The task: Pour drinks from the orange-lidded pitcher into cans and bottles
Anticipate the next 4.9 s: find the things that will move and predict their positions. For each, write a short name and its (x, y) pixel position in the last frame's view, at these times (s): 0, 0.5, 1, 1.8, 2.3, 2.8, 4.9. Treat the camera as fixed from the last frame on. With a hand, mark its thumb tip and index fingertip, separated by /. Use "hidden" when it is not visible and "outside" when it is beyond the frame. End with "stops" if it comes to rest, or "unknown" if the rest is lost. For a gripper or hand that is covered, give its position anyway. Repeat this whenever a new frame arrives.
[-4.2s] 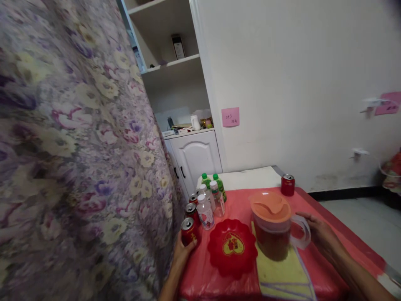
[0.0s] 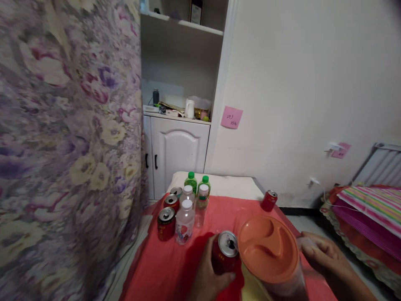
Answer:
right hand: (301, 242)/(310, 261) (299, 239)/(313, 258) (297, 237)/(307, 256) (294, 235)/(310, 253) (297, 236)/(311, 253) (298, 235)/(313, 251) (299, 231)/(308, 247)

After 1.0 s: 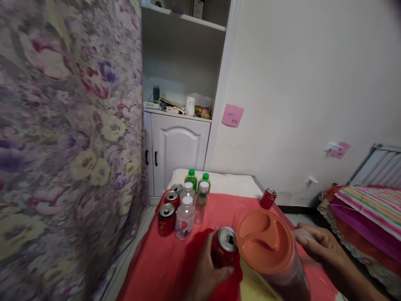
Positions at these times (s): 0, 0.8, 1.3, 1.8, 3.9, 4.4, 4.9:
right hand: (295, 233)/(305, 252) (293, 231)/(307, 249) (295, 232)/(308, 248) (297, 231)/(311, 247) (298, 227)/(306, 243) (297, 228)/(308, 244) (296, 228)/(312, 244)

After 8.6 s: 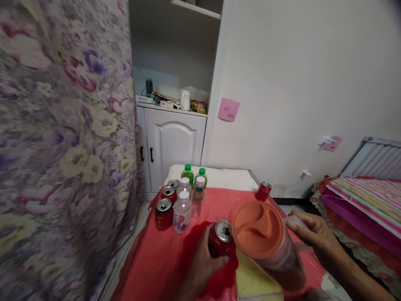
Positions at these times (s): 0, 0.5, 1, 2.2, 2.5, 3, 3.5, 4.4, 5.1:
red soda can: (221, 239) (220, 238) (219, 239) (219, 238) (219, 237) (214, 235) (212, 234) (216, 239) (215, 239)
orange-lidded pitcher: (268, 246) (267, 245) (266, 245) (264, 246) (262, 246) (264, 246) (269, 244) (264, 246) (262, 237)
left hand: (228, 258)/(220, 225) (227, 258)/(220, 225) (226, 258)/(220, 225) (227, 257)/(218, 225) (226, 255)/(216, 224) (221, 252)/(214, 222) (219, 250)/(211, 221) (222, 254)/(214, 224) (221, 253)/(210, 224)
right hand: (285, 220)/(299, 235) (284, 220)/(298, 234) (284, 219)/(299, 235) (283, 221)/(298, 236) (283, 221)/(299, 236) (292, 224)/(305, 242) (300, 226)/(307, 247) (293, 230)/(298, 248) (291, 226)/(295, 244)

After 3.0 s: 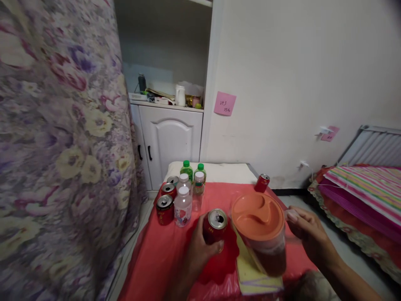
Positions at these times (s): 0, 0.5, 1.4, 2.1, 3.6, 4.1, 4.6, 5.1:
orange-lidded pitcher: (262, 234) (266, 233) (262, 235) (261, 226) hidden (261, 240) stops
left hand: (222, 242)/(213, 215) (220, 241)/(211, 214) (223, 245)/(214, 217) (221, 243)/(211, 218) (222, 251)/(213, 219) (226, 250)/(217, 219) stops
right hand: (288, 212)/(300, 229) (295, 214)/(302, 233) (289, 218)/(295, 234) (287, 215)/(292, 231) unknown

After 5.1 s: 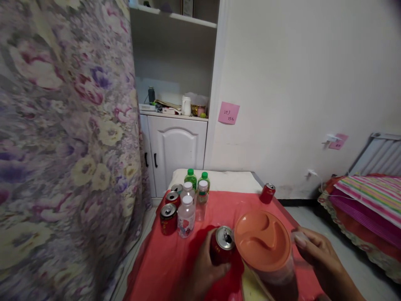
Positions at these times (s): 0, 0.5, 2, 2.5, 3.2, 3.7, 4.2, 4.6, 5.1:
right hand: (294, 235)/(306, 252) (293, 235)/(308, 252) (289, 229)/(307, 246) (289, 230)/(306, 246) (287, 227)/(304, 243) stops

